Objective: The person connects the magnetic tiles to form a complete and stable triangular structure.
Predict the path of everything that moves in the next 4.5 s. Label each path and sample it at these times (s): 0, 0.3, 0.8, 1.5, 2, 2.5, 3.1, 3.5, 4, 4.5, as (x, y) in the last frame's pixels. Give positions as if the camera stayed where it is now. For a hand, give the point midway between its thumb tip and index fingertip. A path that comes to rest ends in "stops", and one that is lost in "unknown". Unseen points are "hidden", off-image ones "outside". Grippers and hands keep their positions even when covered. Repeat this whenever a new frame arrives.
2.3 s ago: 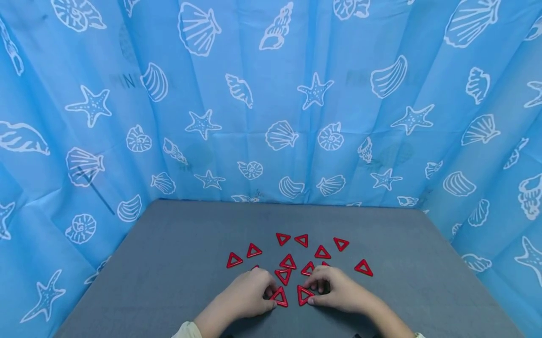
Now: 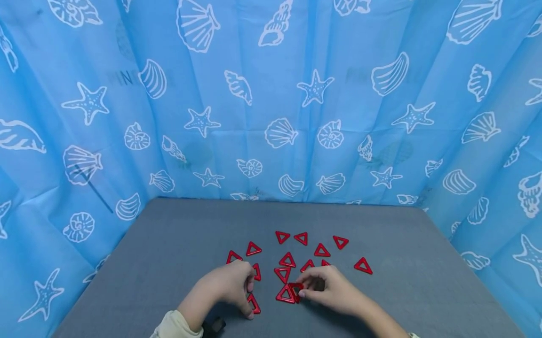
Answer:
red and yellow triangular magnetic tile: (285, 295) (285, 295) (285, 295) (284, 297) (284, 301) (285, 300) (286, 302) (288, 305) stops
red and yellow triangular magnetic tile: (253, 305) (255, 300) (259, 292) (268, 291) (274, 295) (278, 295) (283, 296) (286, 298) (286, 299) (283, 303)
left hand: (257, 304) (260, 300) (267, 293) (278, 292) (283, 294) (285, 293) (288, 297) (290, 301) stops
right hand: (303, 290) (303, 289) (303, 290) (302, 292) (300, 294) (300, 295) (299, 296) (298, 300) stops

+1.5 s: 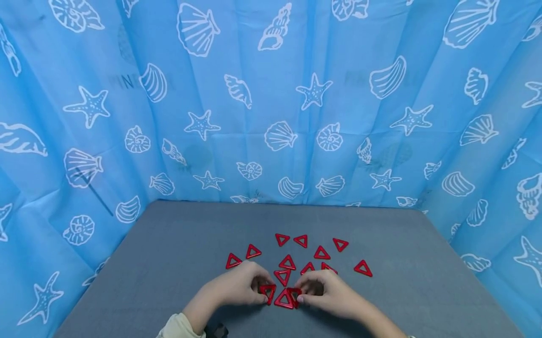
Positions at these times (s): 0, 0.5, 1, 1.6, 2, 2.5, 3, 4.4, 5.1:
red and yellow triangular magnetic tile: (284, 300) (284, 303) (284, 303) (286, 304) (288, 308) (288, 309) (288, 311) stops
red and yellow triangular magnetic tile: (268, 294) (274, 297) (278, 297) (283, 299) (286, 301) (286, 302) (283, 306) (283, 310) (284, 311)
red and yellow triangular magnetic tile: hidden hidden hidden hidden hidden hidden hidden (336, 299) (312, 312)
left hand: (278, 295) (283, 297) (285, 295) (288, 299) (290, 303) (292, 305) (289, 307) (282, 312) (283, 312)
right hand: (302, 294) (300, 296) (299, 297) (298, 298) (297, 302) (299, 305) (299, 303) (345, 301) (319, 310)

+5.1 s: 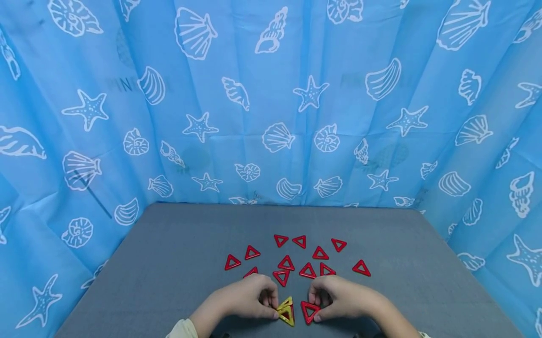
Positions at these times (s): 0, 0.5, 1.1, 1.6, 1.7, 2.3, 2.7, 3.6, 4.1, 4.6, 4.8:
red and yellow triangular magnetic tile: (310, 312) (300, 310) (296, 307) stops
left hand: (282, 312) (282, 313) (282, 313) (282, 313) (282, 313) (283, 315) (283, 315) (284, 315) (282, 311) (283, 294) (284, 274)
right hand: (318, 310) (308, 309) (301, 307) (297, 308) (297, 308) (293, 305) (294, 301) (295, 303) (306, 281) (315, 268) (314, 267)

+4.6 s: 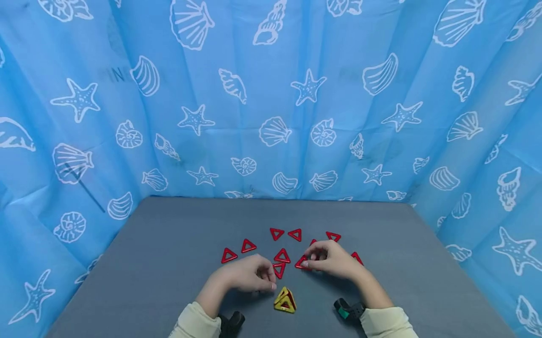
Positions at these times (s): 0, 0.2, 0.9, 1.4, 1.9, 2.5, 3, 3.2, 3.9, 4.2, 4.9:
left hand: (280, 287) (281, 267) (282, 271) (281, 271) (284, 264) (285, 264) (285, 267) (284, 274) stops
right hand: (311, 261) (310, 260) (309, 264) (310, 265) (308, 266) (308, 267) (308, 266) (309, 266) (308, 265) (305, 267) (300, 264)

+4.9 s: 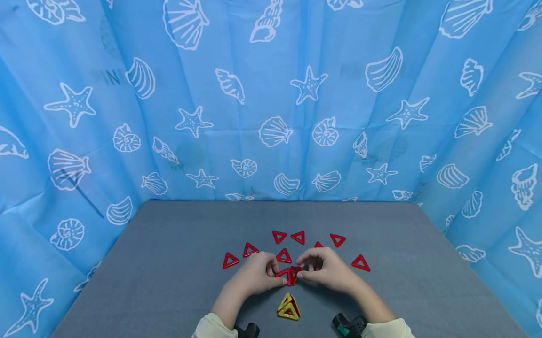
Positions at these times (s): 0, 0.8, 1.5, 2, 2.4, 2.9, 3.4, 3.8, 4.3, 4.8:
red and yellow triangular magnetic tile: hidden hidden (252, 273) (256, 273) (264, 270) (265, 269) (273, 271) (273, 271) (275, 271) (279, 272)
left hand: (288, 279) (283, 269) (258, 276) (261, 276) (271, 272) (269, 269) (278, 270) (279, 271) (282, 273) (286, 272)

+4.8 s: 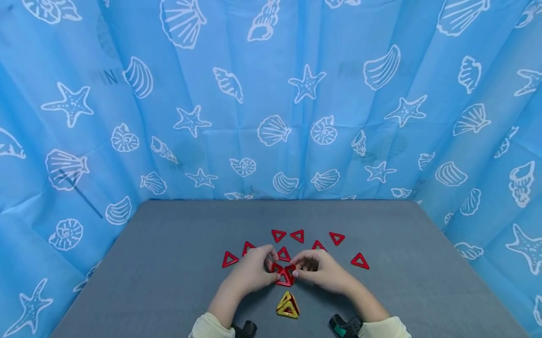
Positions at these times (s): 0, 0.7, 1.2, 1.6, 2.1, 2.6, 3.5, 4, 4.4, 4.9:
red and yellow triangular magnetic tile: (290, 272) (289, 273) (289, 274) (288, 274) (285, 270) (281, 268) (281, 267) (283, 268) stops
red and yellow triangular magnetic tile: hidden hidden hidden hidden hidden (319, 267) (310, 268) (303, 272) (299, 274) (297, 273)
right hand: (297, 269) (295, 271) (294, 272) (295, 272) (300, 265) (320, 260) (314, 267) (307, 272) (305, 274) (302, 274)

